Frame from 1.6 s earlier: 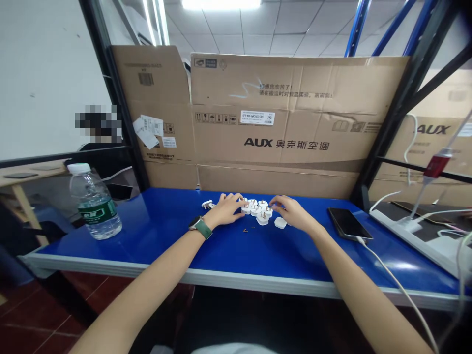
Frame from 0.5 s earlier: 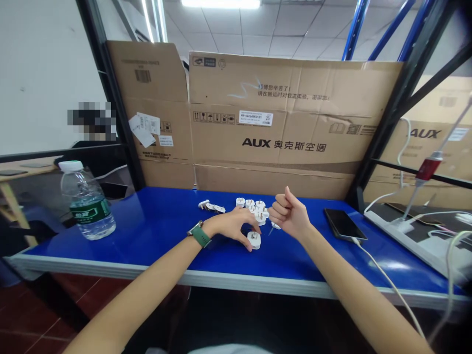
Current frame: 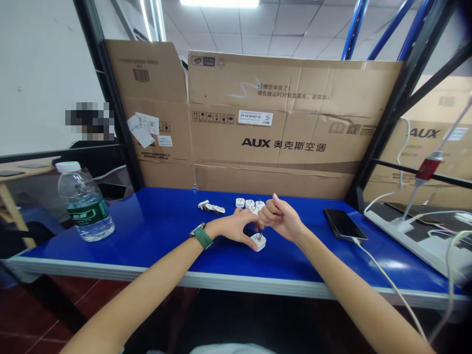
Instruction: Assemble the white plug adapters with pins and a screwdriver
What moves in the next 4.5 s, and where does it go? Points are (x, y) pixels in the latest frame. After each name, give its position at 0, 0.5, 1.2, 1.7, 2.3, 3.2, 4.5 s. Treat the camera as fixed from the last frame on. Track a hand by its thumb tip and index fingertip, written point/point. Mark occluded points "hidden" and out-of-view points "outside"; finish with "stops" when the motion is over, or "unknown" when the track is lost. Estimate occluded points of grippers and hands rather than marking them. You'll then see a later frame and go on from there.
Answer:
red-handled screwdriver: (260, 226) (259, 226) (258, 224) (258, 221) (257, 220) (260, 216) (260, 217)
left hand: (259, 252)/(264, 231) (256, 252)/(265, 238) (251, 252)/(260, 240) stops
right hand: (275, 193)/(281, 214) (267, 199)/(270, 215) (263, 212)/(259, 223) (258, 215)/(258, 216) (263, 208)/(253, 210) (260, 208)/(252, 197) (266, 205)/(259, 206)

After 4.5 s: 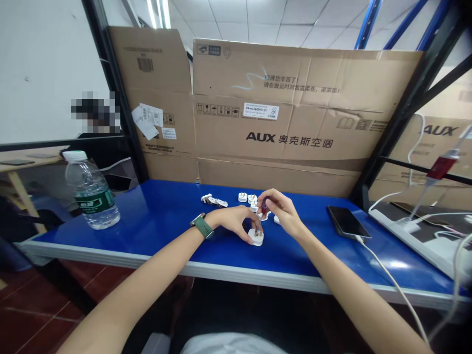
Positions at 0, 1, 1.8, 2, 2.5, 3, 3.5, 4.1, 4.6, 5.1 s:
red-handled screwdriver: (263, 211) (293, 232) hidden hidden hidden hidden hidden hidden hidden hidden
white three-pin plug: (256, 237) (257, 204) (254, 212) (254, 211) (252, 211) (240, 208) (225, 207) (224, 206) stops
white plug cover: hidden hidden hidden hidden hidden (270, 210) (280, 220) stops
left hand: (253, 246)/(262, 234) (260, 213)/(260, 198) (250, 203)/(251, 200) (250, 206)/(247, 207) (253, 220)/(253, 211) (239, 214)/(243, 206) (226, 211)/(225, 207) (238, 204)/(236, 202) (247, 236)/(251, 222) (250, 229)/(253, 224)
right hand: (269, 199)/(262, 200) (262, 204)/(264, 203) (255, 218)/(256, 215) (256, 215)/(258, 212) (254, 215)/(256, 208) (269, 215)/(263, 208) (277, 232)/(273, 220) (269, 209)/(269, 213) (272, 203)/(271, 207) (267, 213)/(267, 216)

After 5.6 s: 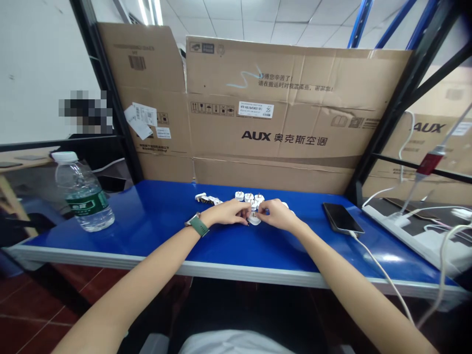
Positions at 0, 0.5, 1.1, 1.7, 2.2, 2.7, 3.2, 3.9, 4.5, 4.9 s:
red-handled screwdriver: hidden hidden (268, 219) (257, 216) (257, 216) (256, 210) (257, 217) stops
white three-pin plug: (254, 218) (254, 213) (253, 234) stops
left hand: (249, 225)/(249, 219) (247, 215)/(244, 213) (251, 243)/(254, 231) stops
right hand: (259, 215)/(260, 219) (260, 209)/(261, 213) (278, 190)/(277, 195) (263, 196)/(266, 205) (266, 199)/(258, 210) (256, 204)/(248, 194) (267, 195)/(262, 204) (269, 196)/(271, 206) (267, 197)/(270, 206) (266, 199)/(270, 208)

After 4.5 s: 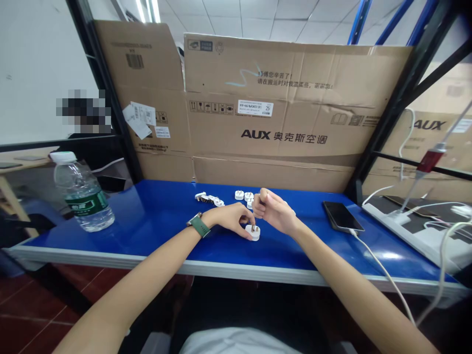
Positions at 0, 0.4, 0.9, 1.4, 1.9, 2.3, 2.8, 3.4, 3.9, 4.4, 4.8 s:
red-handled screwdriver: (257, 217) (256, 217) (256, 216) (256, 211) (255, 210) (257, 208) stops
right hand: (266, 195)/(269, 205) (265, 198)/(270, 207) (263, 198)/(267, 208) (258, 203)/(256, 201) (260, 200)/(251, 203) (257, 199)/(252, 194) (259, 200)/(251, 190) (260, 199)/(251, 190) (259, 199)/(251, 187) (259, 196)/(259, 188) (255, 200)/(253, 192)

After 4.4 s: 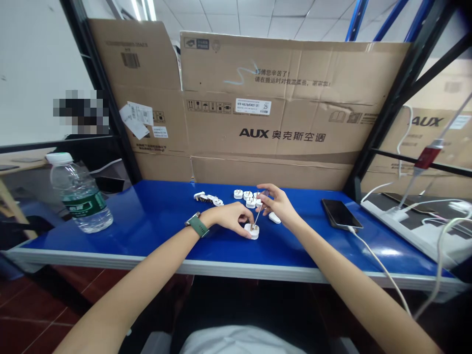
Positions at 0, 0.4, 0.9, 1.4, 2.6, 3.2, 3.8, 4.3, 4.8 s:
white three-pin plug: (252, 231) (252, 231) (252, 231) (250, 231) (234, 223) (248, 198) (241, 202) (228, 205) hidden
white plug cover: hidden hidden hidden hidden hidden hidden (260, 199) (264, 211) (265, 213)
left hand: (251, 239)/(252, 230) (252, 240)/(251, 230) (251, 240)/(244, 228) (250, 240)/(243, 227) (232, 232)/(233, 222) (251, 209)/(250, 198) (244, 210)/(246, 200) (231, 209)/(230, 203) (245, 207)/(253, 201)
right hand: (258, 195)/(257, 187) (254, 199)/(251, 191) (254, 221)/(254, 222) (254, 229)/(253, 229) (255, 210)/(254, 212) (251, 205)/(251, 194) (259, 202)/(257, 191) (264, 216)/(261, 208) (264, 199)/(265, 202)

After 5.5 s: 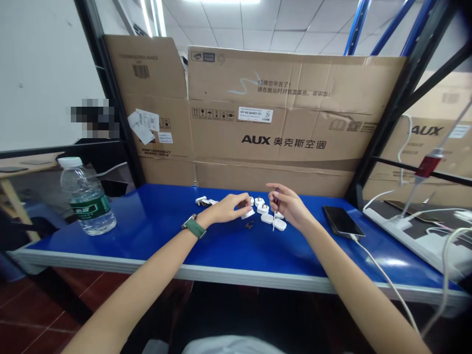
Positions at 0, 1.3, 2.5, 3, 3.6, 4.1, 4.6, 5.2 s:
red-handled screwdriver: (274, 213) (259, 216) (256, 216) (255, 213) (257, 211) (261, 210) (264, 204) hidden
white three-pin plug: (248, 211) (252, 235) (251, 239) (252, 238) (252, 238) (252, 238) (251, 238) (253, 204)
left hand: (253, 209)/(250, 210) (255, 246)/(258, 234) (251, 249)/(255, 237) (252, 249)/(256, 236) (253, 249)/(256, 236) (252, 250)/(255, 237) (250, 251)/(255, 236) (257, 217)/(249, 202)
right hand: (273, 194)/(268, 186) (257, 207)/(255, 203) (258, 208)/(250, 207) (257, 209)/(249, 204) (260, 204)/(250, 194) (266, 198)/(259, 192) (260, 202)/(261, 205) (255, 208)/(255, 200)

